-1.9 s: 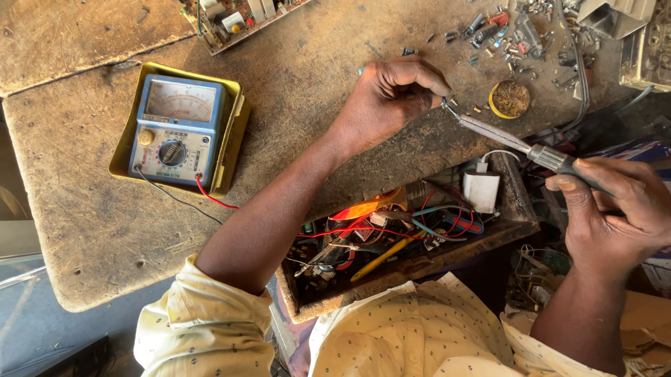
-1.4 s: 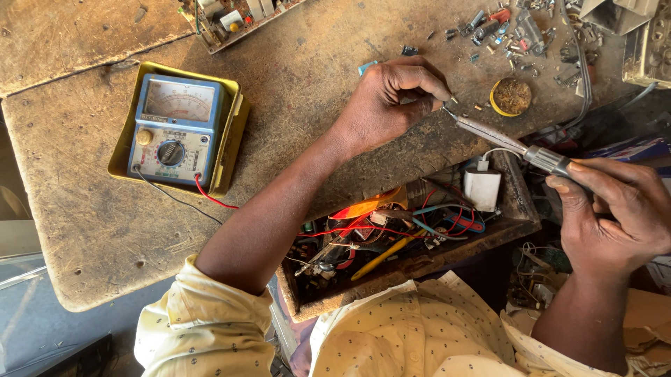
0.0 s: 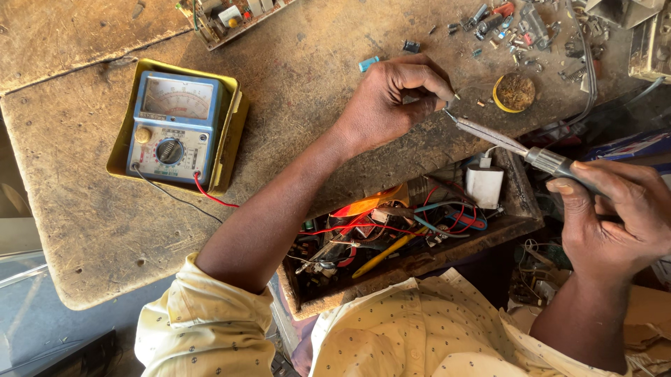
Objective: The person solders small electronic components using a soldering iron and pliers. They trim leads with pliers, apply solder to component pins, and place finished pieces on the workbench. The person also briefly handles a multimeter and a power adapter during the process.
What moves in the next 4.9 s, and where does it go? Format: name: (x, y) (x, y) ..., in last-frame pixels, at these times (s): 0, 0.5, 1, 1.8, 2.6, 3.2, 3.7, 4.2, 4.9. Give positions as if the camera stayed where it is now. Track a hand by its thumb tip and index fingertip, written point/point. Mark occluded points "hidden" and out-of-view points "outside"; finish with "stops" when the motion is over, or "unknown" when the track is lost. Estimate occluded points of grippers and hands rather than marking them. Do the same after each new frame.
soldering iron: (543, 159) (568, 149) (558, 146) (653, 58) (615, 56) stops
small black transistor: (445, 106) (441, 80) (440, 79) (438, 78) (440, 79) (442, 80) (419, 77) (419, 77) hidden
left hand: (438, 108)/(450, 105) (435, 79)/(444, 75) (429, 76)/(437, 70) (421, 63)/(433, 51) (431, 83)/(443, 65) (387, 24)/(381, 1) (392, 35)/(387, 12) (394, 41)/(392, 20) (453, 95)/(460, 60)
right hand: (563, 176)/(581, 168) (593, 171)/(610, 161) (600, 168)/(602, 157) (657, 89)/outside (461, 103)/(480, 68) (455, 68)/(457, 60) (476, 41)/(468, 25) (476, 30)/(480, 14) (489, 67)/(488, 53)

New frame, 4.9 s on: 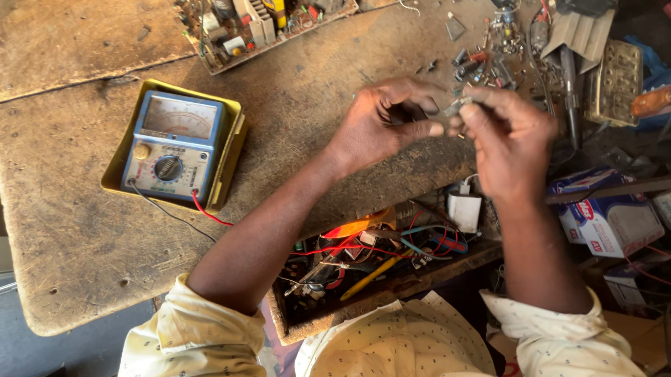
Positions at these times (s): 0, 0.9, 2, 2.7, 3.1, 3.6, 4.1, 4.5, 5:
round yellow flux tin: (486, 128) (486, 128) (486, 128) (472, 137) (448, 138) (445, 139) (440, 142) (499, 123) (499, 125)
three-legged transistor with metal tab: (454, 106) (447, 129) (439, 129) (440, 129) (435, 124) (434, 125) (435, 119) (436, 114) (434, 123)
left hand: (436, 127)/(442, 97) (435, 132)/(451, 117) (435, 124)/(443, 118) (435, 126)/(437, 118) (433, 128)/(431, 116) (434, 126)/(432, 115) (432, 129)/(432, 119) (432, 114)/(430, 108) (428, 113)/(432, 109)
right hand: (467, 104)/(467, 93) (449, 145)/(458, 134) (490, 139)/(508, 118) (459, 147)/(495, 124) (433, 152)/(471, 119) (429, 153)/(468, 121) (424, 157)/(461, 125) (480, 139)/(517, 119) (585, 134)/(616, 129)

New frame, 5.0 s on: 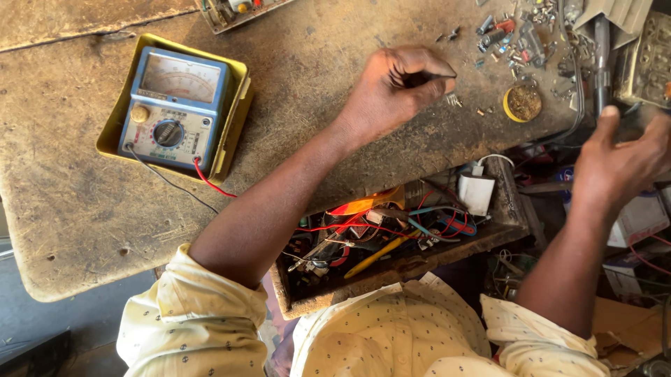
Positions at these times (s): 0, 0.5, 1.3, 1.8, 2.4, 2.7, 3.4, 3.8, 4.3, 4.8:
soldering iron: (603, 79) (629, 103) (538, 170) (537, 171) (536, 170) (536, 169) (533, 170) (531, 168) (529, 171) (527, 175)
three-legged transistor with metal tab: (452, 98) (448, 97) (448, 104) (448, 104) (446, 104) (446, 105) (445, 107) (447, 108) (445, 111) (442, 114)
left hand: (446, 88)/(451, 83) (444, 86)/(450, 80) (442, 92)/(450, 84) (442, 94)/(450, 85) stops
right hand: (608, 118)/(642, 113) (634, 127)/(638, 131) (555, 187)/(579, 173) (557, 187)/(579, 177) (553, 185)/(571, 179) (552, 186)/(569, 180) (552, 187)/(566, 182) (551, 184)/(566, 179) (548, 189)/(564, 183) (540, 194)/(562, 185)

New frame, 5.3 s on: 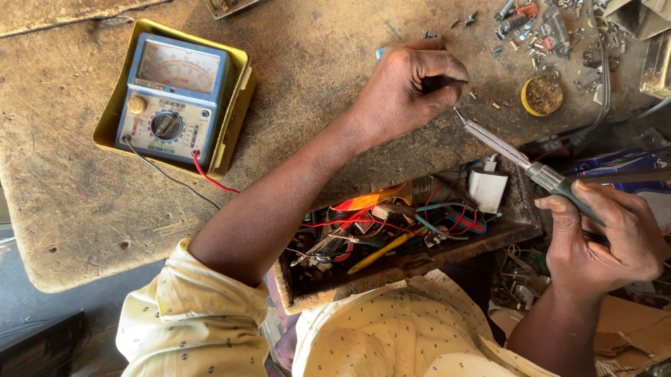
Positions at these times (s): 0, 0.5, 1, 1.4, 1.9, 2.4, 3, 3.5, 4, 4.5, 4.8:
soldering iron: (544, 176) (544, 176) (557, 173) (568, 172) (562, 174) (555, 174) (548, 173) (548, 177) stops
three-legged transistor with metal tab: (455, 106) (455, 107) (460, 86) (470, 87) (467, 95) (466, 96) (460, 100) stops
left hand: (455, 90)/(461, 83) (455, 91)/(459, 86) (460, 76)/(472, 67) (455, 77)/(471, 77) (444, 90)/(470, 89) (445, 93)/(468, 93) (450, 98)/(471, 99) (445, 95)/(468, 97) (450, 100)/(469, 99) stops
right hand: (556, 192)/(578, 186) (559, 192)/(580, 184) (579, 189)/(592, 184) (588, 187)/(601, 184) (581, 191)/(598, 184) (570, 193)/(588, 187) (555, 196)/(577, 189) (551, 200)/(577, 191) stops

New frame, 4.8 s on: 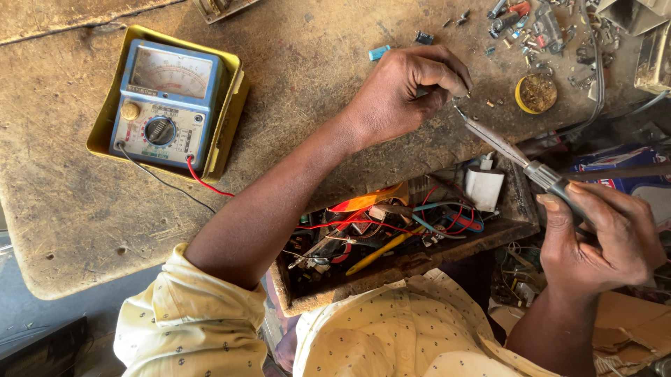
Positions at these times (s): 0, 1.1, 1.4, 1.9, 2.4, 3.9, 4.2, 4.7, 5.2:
soldering iron: (542, 176) (552, 174) (553, 175) (545, 175) (550, 176) (628, 72) stops
left hand: (445, 96)/(464, 97) (436, 93)/(461, 90) (441, 87)/(459, 85) (443, 86)/(459, 81) (441, 87)/(458, 79) (388, 12)/outside outside (384, 21)/(372, 5) (369, 16)/outside
right hand: (549, 197)/(573, 189) (562, 194)/(584, 186) (566, 195)/(585, 189) (554, 194)/(578, 189) (559, 197)/(581, 189) (526, 96)/(542, 74) (400, 100)/(409, 53) (428, 58)/(431, 32) (503, 168)/(516, 159)

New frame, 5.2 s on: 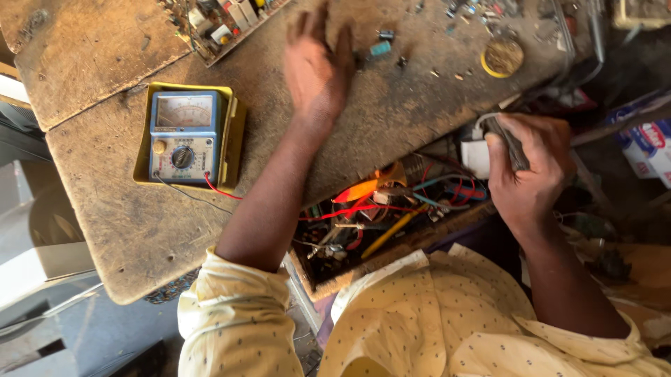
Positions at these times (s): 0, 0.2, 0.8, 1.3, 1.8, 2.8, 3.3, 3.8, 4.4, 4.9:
left hand: (342, 25)/(328, 8) (320, 8)/outside (232, 172)/(103, 170) (188, 183)/(92, 206) (171, 217)/(104, 237) (173, 169)/(100, 193) (366, 189)/(299, 173) (441, 100)/(382, 48) unknown
right hand: (491, 133)/(500, 121) (472, 171)/(480, 155) (432, 212)/(438, 178) (429, 195)/(432, 167) (407, 203)/(417, 172) (415, 170)/(421, 142) (441, 190)/(438, 172) (579, 129)/(583, 132) (527, 114)/(556, 99) unknown

